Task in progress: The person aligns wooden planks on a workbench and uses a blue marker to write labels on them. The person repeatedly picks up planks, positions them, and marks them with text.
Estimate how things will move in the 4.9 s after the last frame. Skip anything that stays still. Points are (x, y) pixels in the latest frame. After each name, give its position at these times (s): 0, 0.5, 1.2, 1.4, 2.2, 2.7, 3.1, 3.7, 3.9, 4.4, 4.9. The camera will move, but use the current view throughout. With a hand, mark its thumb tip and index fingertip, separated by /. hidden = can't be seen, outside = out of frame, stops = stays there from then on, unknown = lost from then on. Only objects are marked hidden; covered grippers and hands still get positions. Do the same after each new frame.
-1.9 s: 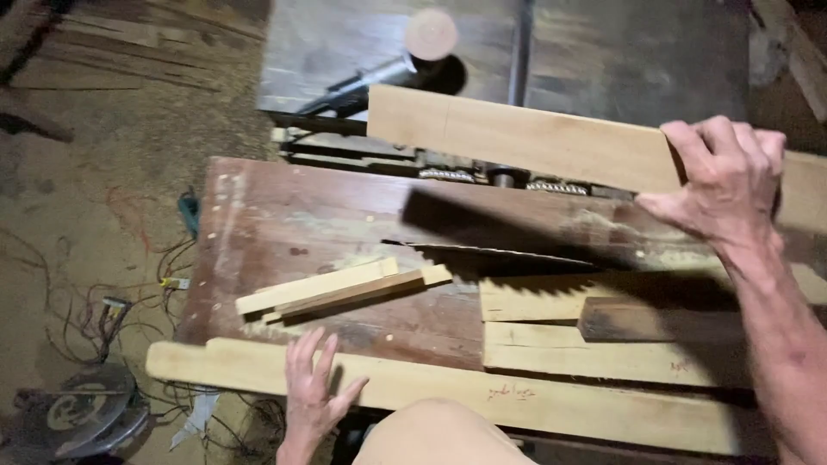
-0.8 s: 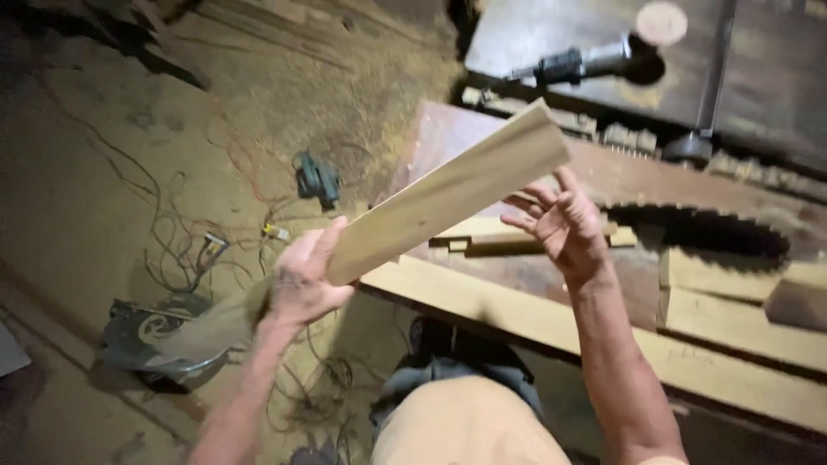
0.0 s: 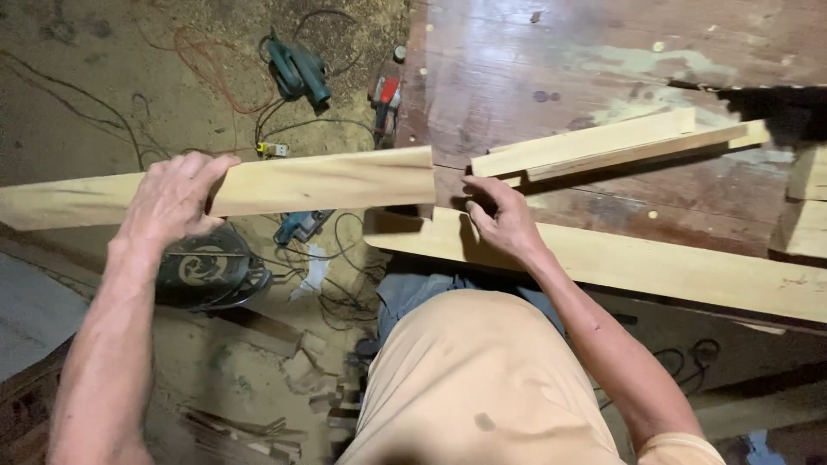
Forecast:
tan wooden plank: (220, 190) (205, 153) (209, 142) (216, 137) (221, 155) (233, 154) stops
left hand: (219, 225)/(233, 159) (229, 188)/(251, 146) (253, 148)/(272, 150) (258, 149)/(277, 149) (269, 173)/(287, 173) (275, 174)/(289, 172) (278, 170)/(294, 170) (264, 184)/(277, 149) (266, 192)/(280, 156) (260, 182)/(281, 154) (263, 188)/(280, 148)
right hand: (471, 203)/(464, 179) (419, 206)/(435, 159) (411, 212)/(424, 181) (404, 210)/(419, 182) (429, 199)/(419, 195) (424, 182)/(426, 167) (422, 183)/(426, 170) (437, 190)/(425, 171) (440, 200)/(427, 173) (443, 194)/(428, 173) (425, 182)/(429, 173)

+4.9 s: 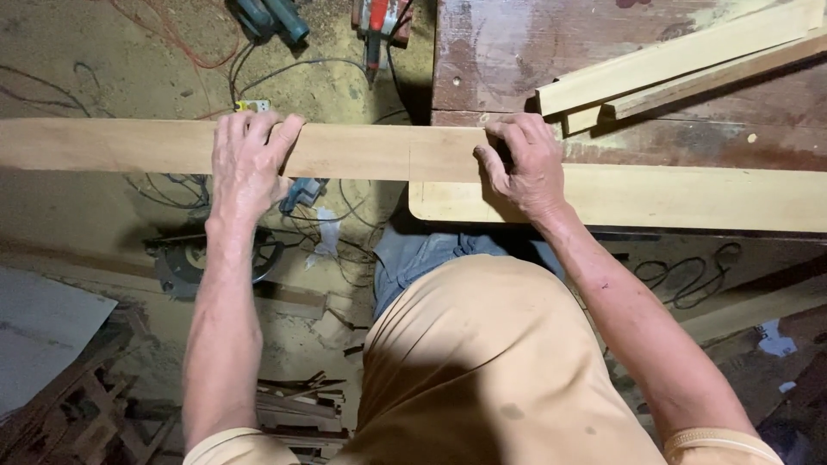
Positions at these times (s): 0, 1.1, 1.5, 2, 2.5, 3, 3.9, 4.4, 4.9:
tan wooden plank: (243, 147) (244, 148) (241, 146) (244, 146) (244, 146) (244, 146) (245, 147) (243, 147) (263, 147)
left hand: (281, 175)/(295, 124) (281, 179)/(294, 124) (281, 175)/(294, 123) (279, 177)/(295, 122) (279, 178)/(295, 122) (278, 176)/(295, 124) (279, 175)/(295, 124) (289, 179)/(298, 127) (348, 141)/(304, 135)
right hand: (484, 143)/(488, 131) (507, 128)/(485, 134) (506, 130)/(485, 133) (506, 134)/(485, 132) (505, 135)/(485, 133) (505, 135)/(484, 132) (506, 132)/(485, 133) (487, 136)/(484, 134) (484, 140)/(483, 142)

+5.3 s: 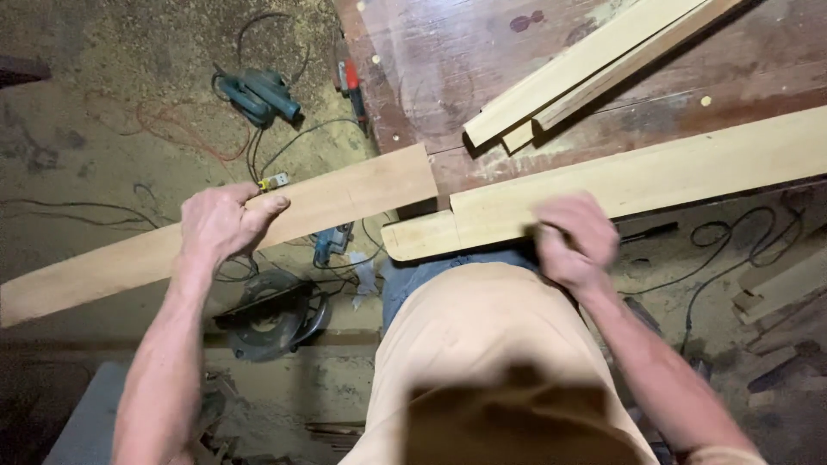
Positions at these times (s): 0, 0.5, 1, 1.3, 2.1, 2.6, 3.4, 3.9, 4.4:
tan wooden plank: (226, 229) (478, 147) (680, 185) (687, 172) (696, 201) (696, 201) (696, 201) (696, 201) (676, 205)
blue pen: hidden hidden hidden hidden hidden hidden (727, 296) outside outside
left hand: (285, 201)/(259, 212) (547, 127)/(486, 143) (799, 161)/(707, 161) (782, 168)/(705, 154) (678, 251)/(652, 260) (742, 236)/(723, 219) (720, 312)/(709, 308) outside (704, 222)/(752, 156)
right hand: (541, 218)/(532, 222) (599, 263)/(595, 254) (651, 270)/(645, 256) (649, 265)/(641, 273) (697, 322)/(702, 321) (770, 364)/(762, 345) outside outside outside

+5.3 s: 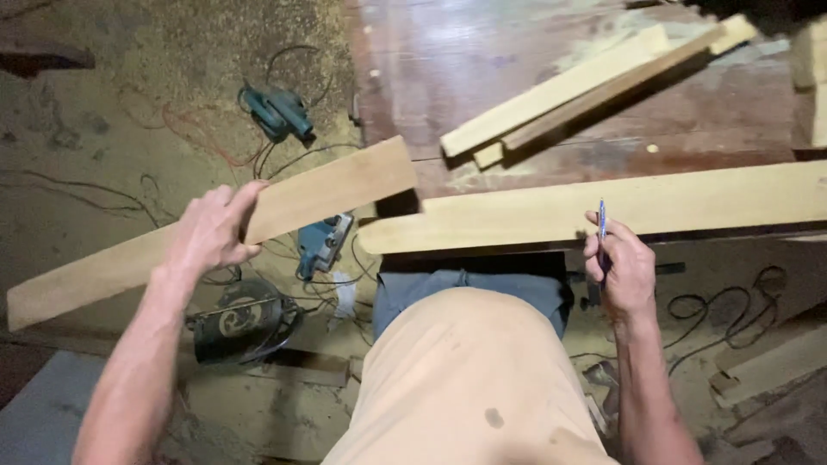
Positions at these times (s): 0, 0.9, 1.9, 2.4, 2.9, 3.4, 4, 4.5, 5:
tan wooden plank: (213, 230) (234, 209) (252, 216) (252, 215) (253, 216) (252, 217) (248, 213) (283, 199) (380, 200)
blue pen: (602, 239) (494, 178) (452, 187) (458, 177) (462, 179) (459, 179) (510, 152) (560, 222) (599, 268)
left hand: (258, 255)/(263, 187) (266, 238)/(289, 185) (258, 250)/(280, 197) (257, 248)/(281, 196) (258, 249)/(281, 197) (258, 249)/(281, 197) (255, 246)/(278, 195) (275, 230)/(302, 177) (365, 247)/(400, 191)
right hand: (604, 239)/(590, 216) (472, 173)/(465, 171) (438, 187)/(436, 183) (445, 185)/(439, 185) (452, 181)/(447, 180) (445, 183)/(438, 183) (494, 151)/(490, 146) (552, 196)/(530, 192) (574, 223)/(584, 230)

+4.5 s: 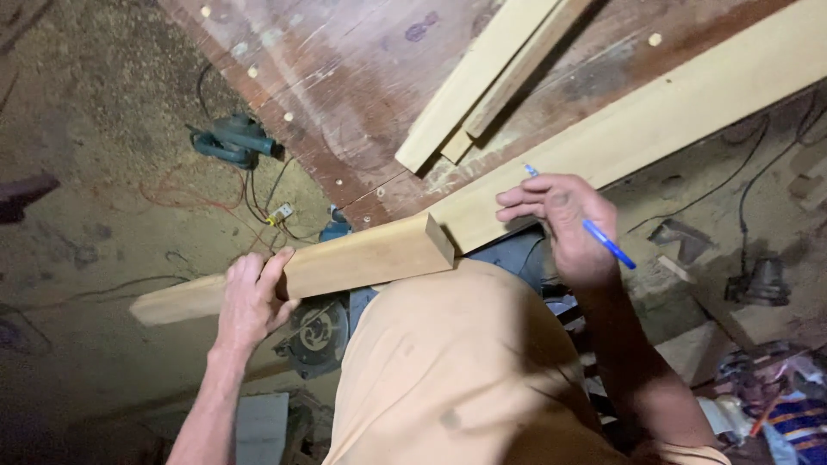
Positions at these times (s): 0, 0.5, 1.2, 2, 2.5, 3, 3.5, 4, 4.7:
tan wooden plank: (284, 275) (372, 269) (498, 214) (541, 195) (598, 163) (690, 125) (678, 129) (691, 119) (699, 109)
blue pen: (580, 217) (647, 247) (810, 125) outside outside outside outside outside outside
left hand: (295, 305)/(288, 251) (384, 296)/(388, 230) (517, 235)/(512, 166) (600, 186)/(629, 104) (606, 181)/(634, 104) (697, 149)/(730, 62) (683, 151)/(735, 62) (700, 150)/(724, 65) (706, 142)/(732, 60)
right hand: (559, 192)/(530, 187) (597, 202)/(613, 208) (762, 84)/(787, 85) (815, 156)/(808, 129) outside outside outside outside (809, 113)/outside

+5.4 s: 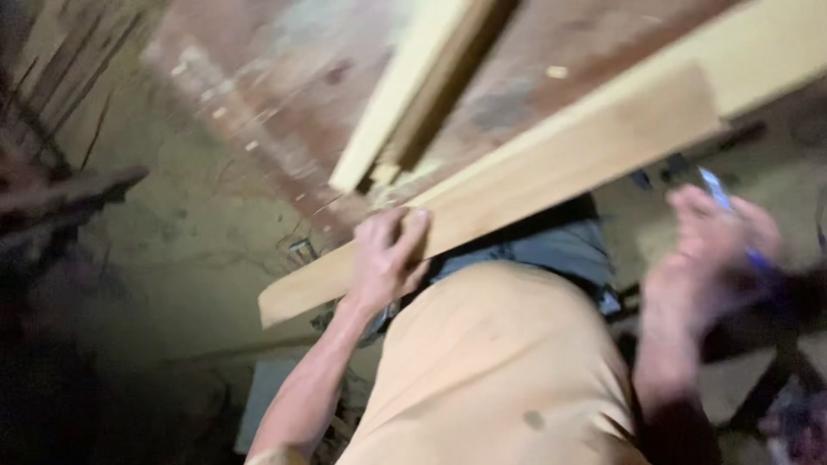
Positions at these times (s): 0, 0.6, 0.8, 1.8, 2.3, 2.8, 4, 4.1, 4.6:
tan wooden plank: (446, 213) (428, 230) (464, 220) (538, 180) (540, 179) stops
blue pen: (737, 226) (734, 244) (739, 230) (738, 199) (752, 198) (740, 202) (751, 200) (757, 197) (728, 206)
left hand: (423, 247)/(422, 214) (451, 255)/(440, 214) (533, 234)/(542, 175) (594, 195)/(594, 129) (594, 196)/(589, 132) (595, 194)/(589, 132) (595, 195)/(593, 132) stops
right hand: (693, 206)/(742, 208) (711, 207)/(731, 208) (720, 196)/(737, 191) (715, 165)/(728, 154) (726, 164)/(736, 150) (715, 170)/(725, 157) (724, 166)/(737, 152) (728, 163)/(744, 149) (703, 171)/(706, 163)

